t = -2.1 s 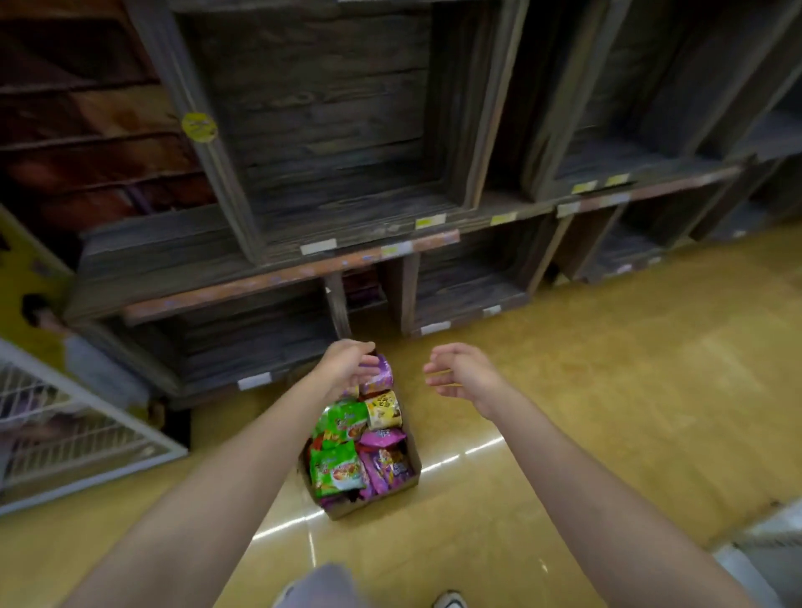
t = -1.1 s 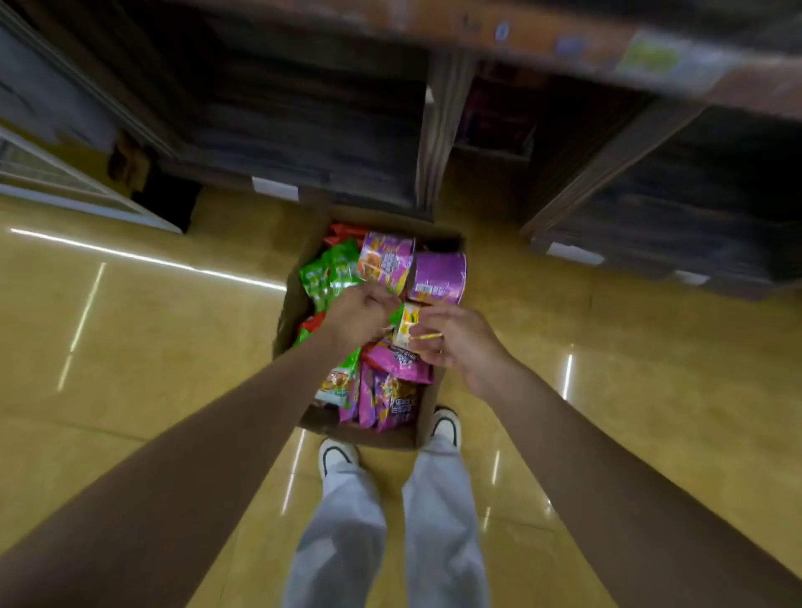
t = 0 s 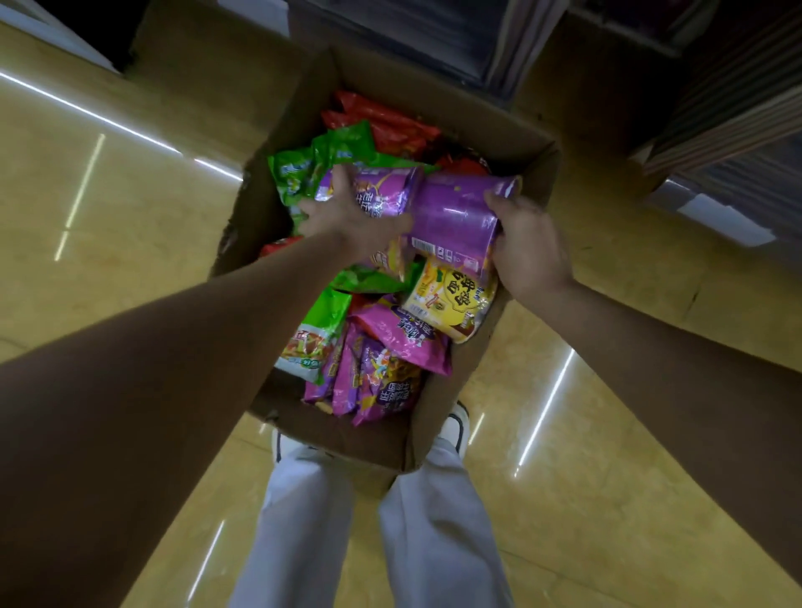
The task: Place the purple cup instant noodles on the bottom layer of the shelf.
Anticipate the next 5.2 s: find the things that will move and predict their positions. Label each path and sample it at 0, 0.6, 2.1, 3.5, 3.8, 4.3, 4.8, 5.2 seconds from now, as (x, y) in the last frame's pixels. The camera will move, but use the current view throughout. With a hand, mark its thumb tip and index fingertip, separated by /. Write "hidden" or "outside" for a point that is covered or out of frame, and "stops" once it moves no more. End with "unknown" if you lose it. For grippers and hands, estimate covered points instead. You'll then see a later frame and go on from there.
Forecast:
purple noodle cup: (371, 207) (336, 261) hidden hidden hidden hidden hidden hidden
left hand: (417, 218)/(355, 173) (347, 267)/(296, 217) unknown
right hand: (508, 230)/(494, 178) (429, 266)/(403, 215) unknown

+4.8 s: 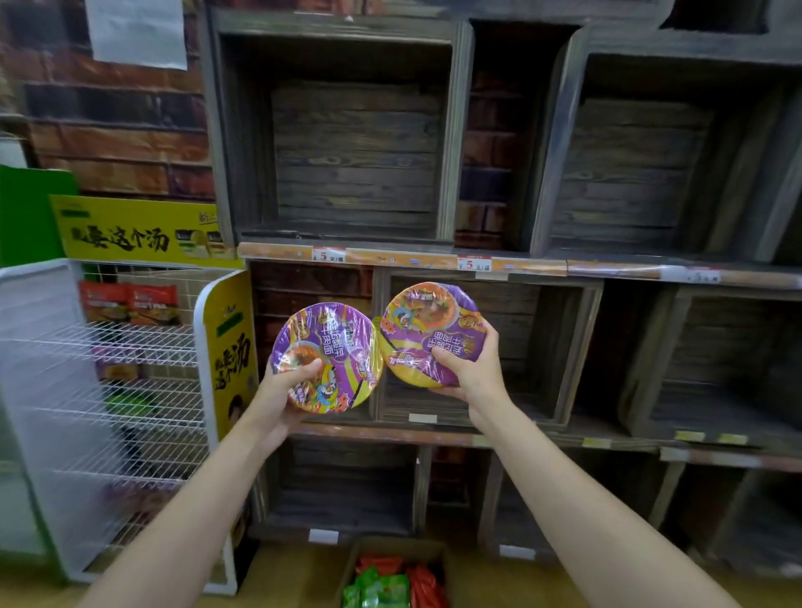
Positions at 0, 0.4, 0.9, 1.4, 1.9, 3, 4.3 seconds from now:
purple noodle cup: (327, 359) (296, 375) (207, 410) (114, 402) (54, 455) (5, 426) (50, 527)
purple noodle cup: (432, 335) (407, 347) (319, 381) (218, 382) (153, 434) (96, 434) (96, 552)
left hand: (327, 363)/(318, 345) (299, 378)/(299, 363) (216, 414)/(216, 412) (124, 405)/(100, 418) (62, 463)/(20, 488) (13, 435)/outside (50, 539)/(49, 541)
right hand: (431, 347)/(469, 318) (404, 358)/(434, 340) (314, 390)/(340, 386) (216, 384)/(233, 383) (152, 435)/(169, 436) (89, 435)/(105, 441) (86, 555)/(101, 568)

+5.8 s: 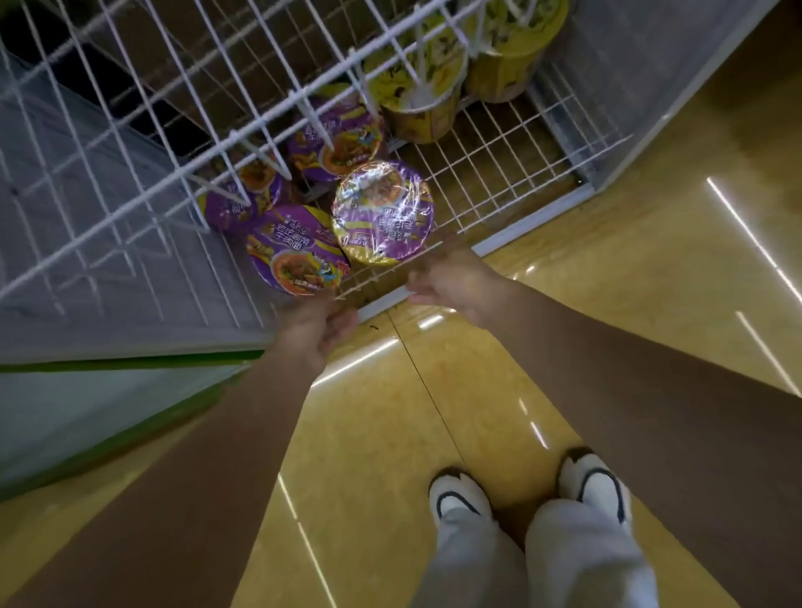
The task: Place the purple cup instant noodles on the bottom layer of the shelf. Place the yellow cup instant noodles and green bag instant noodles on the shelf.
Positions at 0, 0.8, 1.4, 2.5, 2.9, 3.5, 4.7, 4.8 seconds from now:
left hand: (336, 295)/(341, 293) (435, 287)/(438, 290) unknown
right hand: (406, 282)/(412, 235) (557, 288)/(555, 227) unknown

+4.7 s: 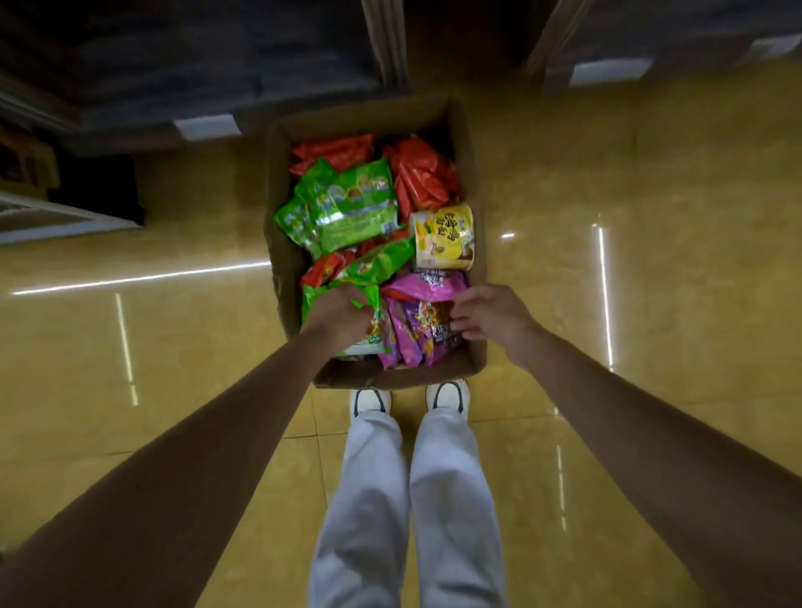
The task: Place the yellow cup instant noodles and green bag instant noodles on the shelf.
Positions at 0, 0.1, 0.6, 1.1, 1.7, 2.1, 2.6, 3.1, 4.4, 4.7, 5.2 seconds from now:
yellow noodle cup: (442, 237) (442, 237) (440, 233) (413, 237) (419, 248) (397, 258) (344, 276) hidden hidden hidden hidden
green noodle bag: (380, 262) (380, 262) (388, 257) (362, 250) (356, 261) (340, 277) (247, 314) hidden hidden hidden hidden
left hand: (370, 310)/(369, 306) (377, 302)/(370, 293) (388, 298)/(358, 247) (351, 246)/(339, 255) (345, 255)/(332, 250) (323, 271)/(303, 254) (187, 296)/(199, 273) unknown
right hand: (458, 308)/(450, 304) (465, 294)/(460, 288) (428, 252)/(465, 240) (406, 253)/(424, 246) (427, 243)/(442, 213) (415, 257)/(428, 256) (403, 292)/(417, 314) unknown

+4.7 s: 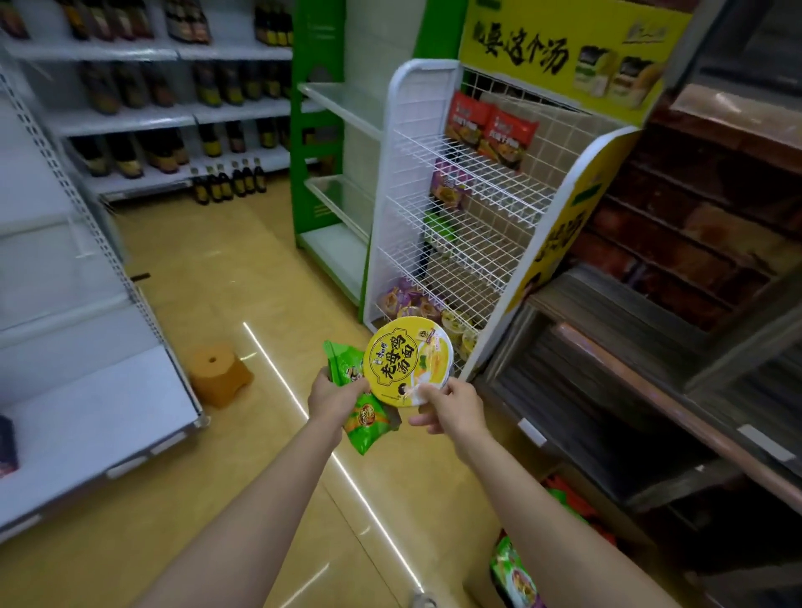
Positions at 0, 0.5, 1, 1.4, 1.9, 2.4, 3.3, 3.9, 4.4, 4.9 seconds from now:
yellow noodle cup: (409, 362) (364, 300) (371, 240) (392, 205) (419, 233) (424, 274) (400, 347) (440, 340) stops
green noodle bag: (358, 399) (311, 333) (327, 265) (357, 222) (388, 247) (391, 277) (374, 346) (411, 338) (405, 337) (401, 351)
left hand: (368, 385)/(351, 371) (318, 308)/(304, 295) (333, 233)/(323, 223) (353, 187)/(350, 182) (387, 211)/(385, 207) (402, 252)/(401, 247) (385, 337)/(389, 332) (415, 326)/(415, 320) (410, 327)/(413, 322) (409, 330)/(413, 328)
right hand: (424, 388)/(432, 398) (374, 313)/(376, 316) (379, 250)/(380, 253) (394, 213)/(392, 217) (418, 237)/(418, 242) (422, 280)/(418, 284) (397, 357)/(398, 354) (435, 348)/(434, 346) (423, 352)/(423, 353) (418, 335)/(416, 343)

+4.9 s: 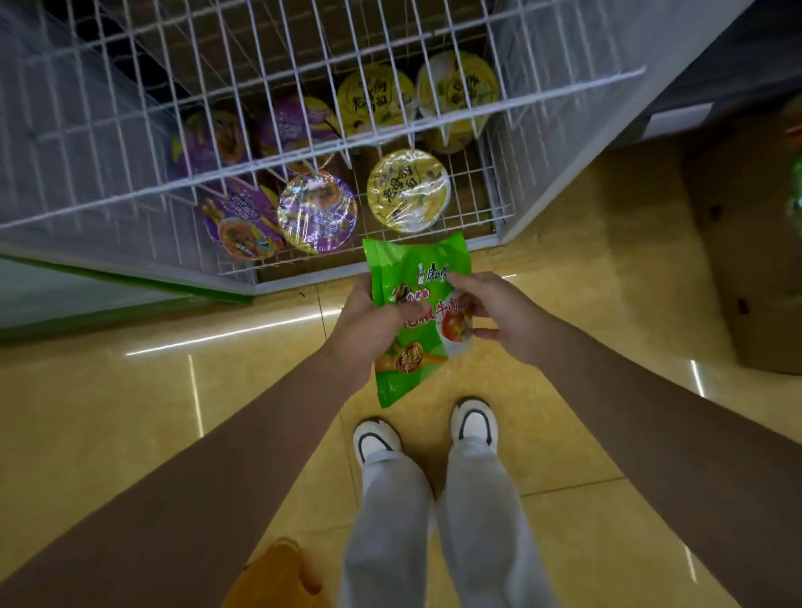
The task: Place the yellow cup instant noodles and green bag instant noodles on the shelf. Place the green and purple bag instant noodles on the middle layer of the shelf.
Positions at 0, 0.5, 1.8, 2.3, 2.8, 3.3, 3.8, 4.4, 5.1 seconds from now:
green noodle bag: (419, 313) (346, 263) (163, 144) (122, 74) outside outside hidden hidden hidden
left hand: (432, 306)/(409, 275) (286, 245)/(296, 218) outside/(0, 138) unknown
right hand: (443, 273)/(447, 283) (386, 211)/(387, 217) (98, 94)/(128, 72) unknown

